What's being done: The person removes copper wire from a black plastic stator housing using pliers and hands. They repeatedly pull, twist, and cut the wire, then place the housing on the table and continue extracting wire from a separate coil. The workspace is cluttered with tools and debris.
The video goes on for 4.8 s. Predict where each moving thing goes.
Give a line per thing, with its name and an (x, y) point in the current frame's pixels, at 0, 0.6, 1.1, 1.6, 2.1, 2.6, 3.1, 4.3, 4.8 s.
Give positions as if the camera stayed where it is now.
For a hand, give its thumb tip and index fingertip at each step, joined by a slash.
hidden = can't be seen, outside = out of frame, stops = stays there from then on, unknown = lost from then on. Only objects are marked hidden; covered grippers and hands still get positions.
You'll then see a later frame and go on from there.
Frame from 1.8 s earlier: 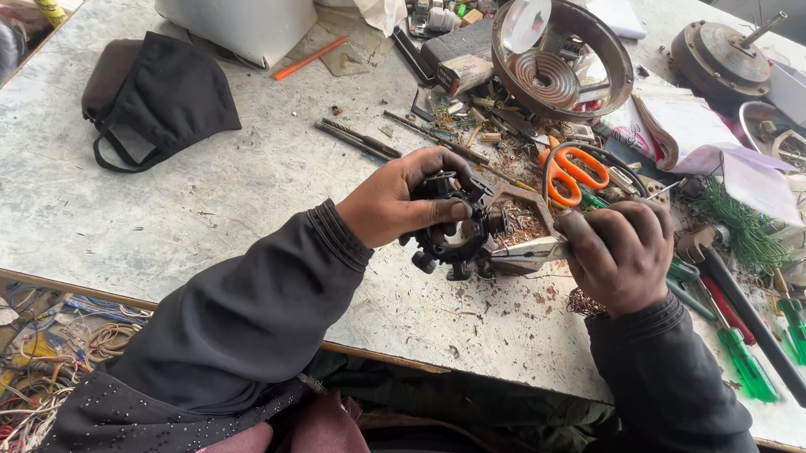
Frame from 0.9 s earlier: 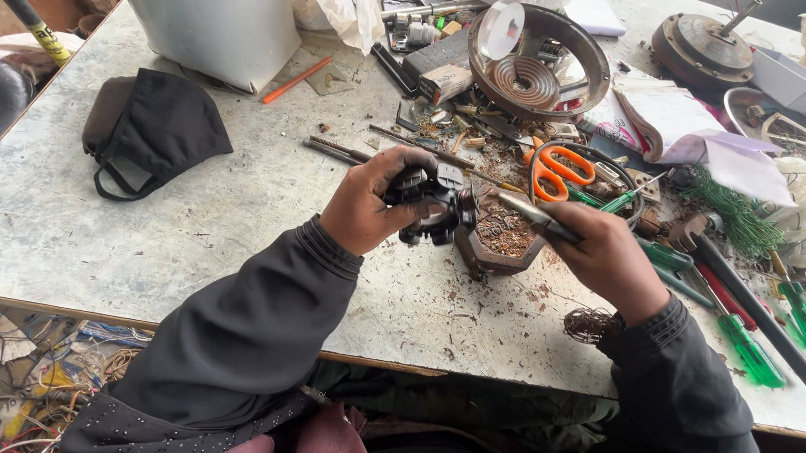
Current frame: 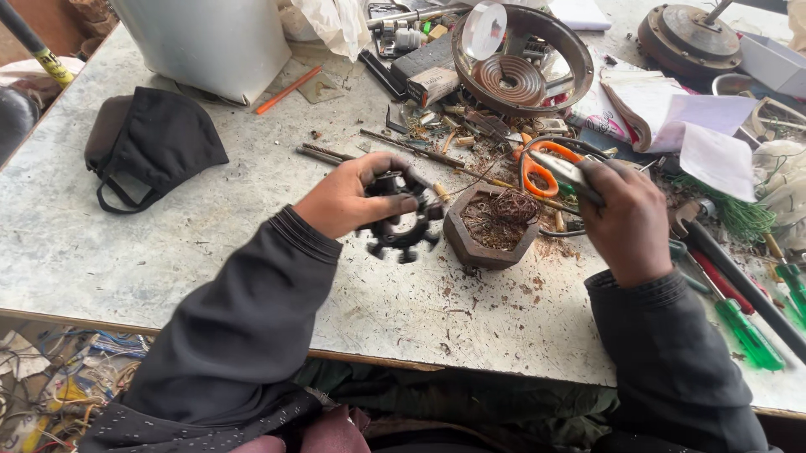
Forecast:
black plastic stator housing: (401, 218) (367, 171) (358, 158) (391, 182) (424, 210) (419, 195) (394, 189) (293, 115) (346, 170)
long-nose metal pliers: (573, 177) (582, 181) (564, 215) (596, 195) (596, 214) stops
tangled ball of copper wire: (511, 209) (511, 209) (511, 209) (511, 209) (511, 209) (511, 209) (511, 209) (728, 139) (779, 126)
left hand: (414, 205)/(417, 176) (371, 152)/(370, 136) (363, 138)/(356, 120) (404, 177)/(393, 146) (435, 214)/(429, 175) (428, 196)/(418, 163) (399, 179)/(393, 150) (288, 94)/(266, 76) (349, 156)/(331, 134)
right hand: (581, 189)/(583, 168) (585, 198)/(588, 162) (558, 227)/(586, 180) (604, 188)/(627, 158) (490, 221)/(477, 189) (496, 231)/(483, 207) (560, 224)/(613, 181) (704, 141)/(727, 122) (801, 144)/outside

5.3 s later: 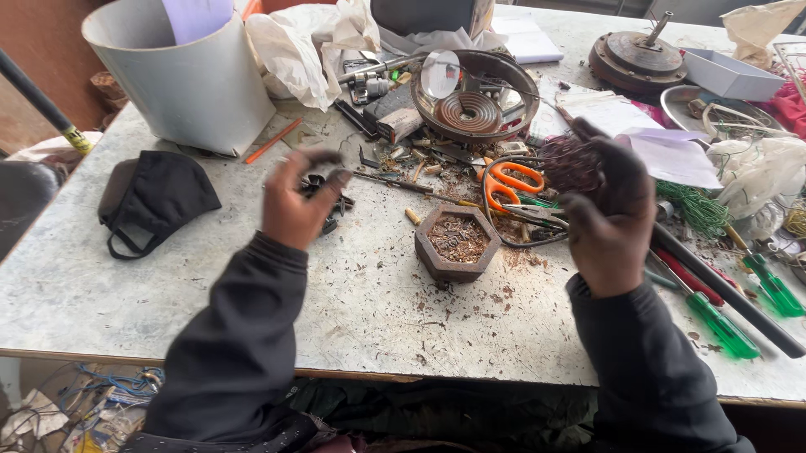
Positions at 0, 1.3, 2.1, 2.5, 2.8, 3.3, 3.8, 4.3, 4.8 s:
tangled ball of copper wire: (573, 166) (508, 189) (511, 209) (496, 238) (503, 248) (580, 206) (519, 197) (497, 238) (620, 156)
left hand: (355, 180)/(340, 156) (490, 225)/(487, 166) (508, 248)/(514, 203) (483, 218)/(503, 204) (461, 203)/(482, 190) (492, 232)/(501, 195) (473, 226)/(468, 232) (426, 178)/(424, 168) (477, 218)/(486, 214)
right hand: (564, 199)/(603, 142) (496, 237)/(505, 200) (511, 231)/(525, 180) (481, 256)/(495, 222) (499, 279)/(525, 230) (564, 226)/(628, 202) (518, 216)/(512, 172) (504, 262)/(493, 213) (643, 161)/(644, 135)

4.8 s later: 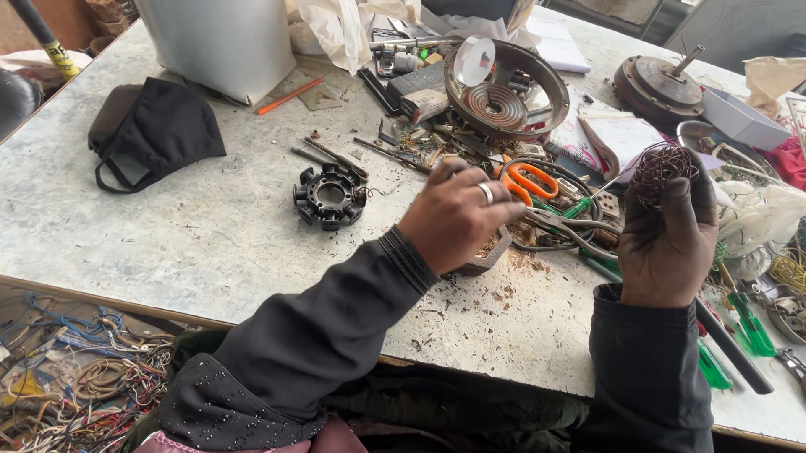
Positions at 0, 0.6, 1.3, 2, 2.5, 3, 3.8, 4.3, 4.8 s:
tangled ball of copper wire: (665, 175) (545, 197) (517, 222) (542, 199) (536, 206) (527, 208) (517, 211) (523, 206) (565, 194)
left hand: (509, 211)/(518, 209) (518, 243)/(530, 241) (491, 180)/(498, 164) (519, 237)/(521, 182) (518, 239)/(520, 182) (521, 229)/(528, 185) (505, 239)/(536, 181) (516, 231)/(531, 164) (489, 203)/(500, 180)
right hand: (683, 184)/(687, 159) (535, 211)/(553, 178) (534, 235)/(528, 197) (542, 216)/(571, 179) (525, 225)/(565, 199) (516, 224)/(548, 220) (524, 237)/(552, 191) (521, 237)/(547, 183) (554, 219)/(591, 179)

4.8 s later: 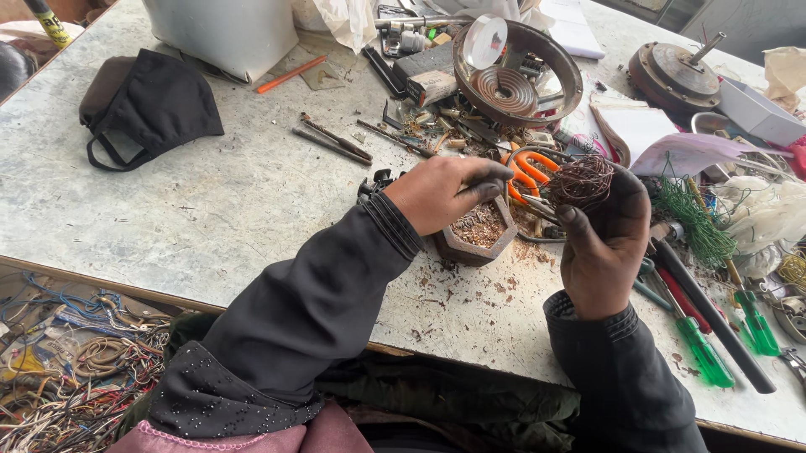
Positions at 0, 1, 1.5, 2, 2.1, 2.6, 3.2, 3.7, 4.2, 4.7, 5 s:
black plastic stator housing: (375, 189) (375, 189) (375, 189) (375, 189) (375, 189) (468, 216) (475, 188) (475, 206) (477, 194) (473, 203) (478, 207)
tangled ball of copper wire: (581, 182) (513, 200) (493, 229) (482, 216) (479, 213) (536, 198) (537, 192) (521, 204) (519, 194) (520, 200) (542, 187)
left hand: (499, 191)/(511, 166) (482, 203)/(489, 194) (483, 217)/(474, 191) (483, 174)/(470, 166) (485, 169)/(476, 157) (502, 197)/(514, 169) (509, 205)/(513, 161) (526, 248)/(525, 163) (514, 214)/(527, 156) (513, 239)/(534, 168) (500, 231)/(501, 170)
right hand: (567, 209)/(608, 168) (518, 221)/(519, 174) (513, 250)/(501, 210) (505, 232)/(492, 196) (503, 231)/(490, 192) (552, 226)/(552, 176) (535, 227)/(564, 173) (514, 239)/(554, 186) (510, 243)/(548, 169) (524, 227)/(544, 178) (548, 213)/(563, 173)

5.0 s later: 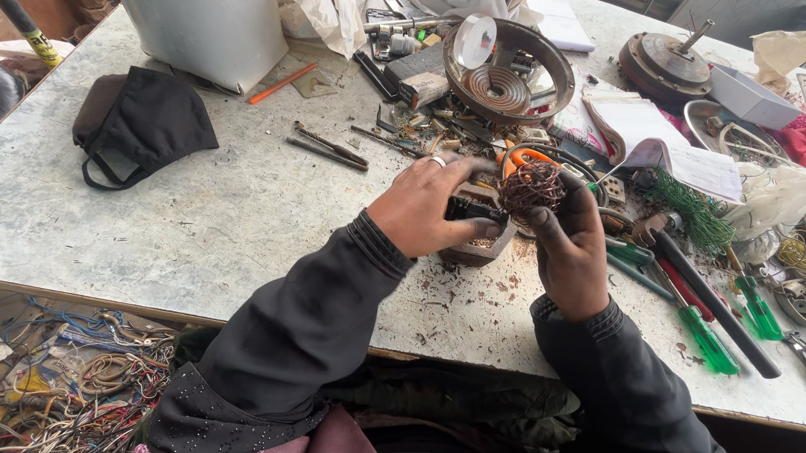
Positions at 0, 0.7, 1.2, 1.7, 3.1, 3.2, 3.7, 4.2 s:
black plastic stator housing: (471, 211) (482, 211) (485, 172) (503, 182) (470, 218) (471, 214) (466, 213) (455, 206)
long-nose metal pliers: (609, 219) (609, 219) (609, 219) (609, 219) (609, 219) (609, 219) (570, 213) (571, 204)
tangled ball of copper wire: (533, 189) (534, 193) (560, 193) (576, 183) (501, 202) (498, 200) (497, 177) (481, 159)
left hand: (494, 234)/(492, 174) (495, 253)/(475, 168) (495, 227)/(482, 127) (505, 244)/(493, 140) (489, 253)/(480, 160) (495, 240)/(493, 159) (485, 187)/(478, 167) (466, 162)/(473, 159)
right hand: (540, 214)/(553, 174) (551, 213)/(556, 172) (572, 213)/(578, 174) (596, 205)/(585, 174) (501, 222)/(512, 175) (503, 221)/(520, 168) (607, 220)/(594, 204) (597, 211)/(596, 199)

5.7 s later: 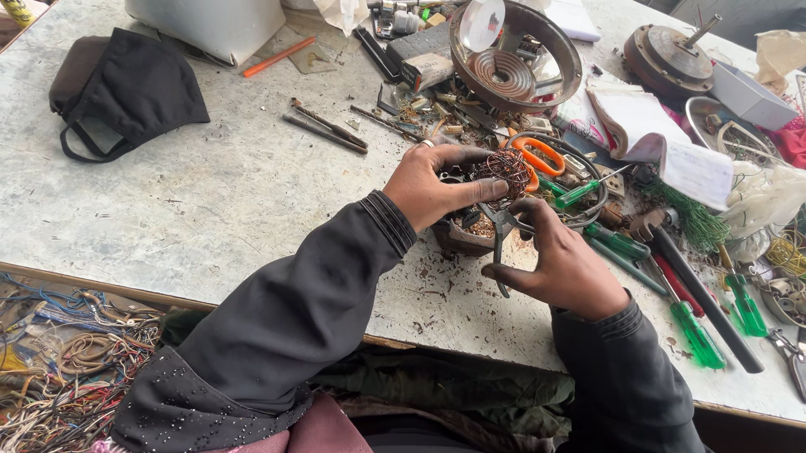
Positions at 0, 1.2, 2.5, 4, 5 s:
black plastic stator housing: (461, 189) (462, 189) (453, 149) (440, 195) (401, 121)
long-nose metal pliers: (502, 230) (514, 191) (509, 204) (687, 160) (584, 172)
tangled ball of copper wire: (502, 176) (520, 220) (516, 248) (718, 223) (639, 171)
left hand: (498, 193)/(493, 163) (480, 226)/(481, 161) (475, 187)/(459, 99) (433, 216)/(456, 169) (416, 124)/(414, 116)
right hand: (493, 273)/(517, 208) (531, 225)/(529, 198) (502, 245)/(514, 202) (653, 187)/(643, 188) (618, 170)/(558, 168)

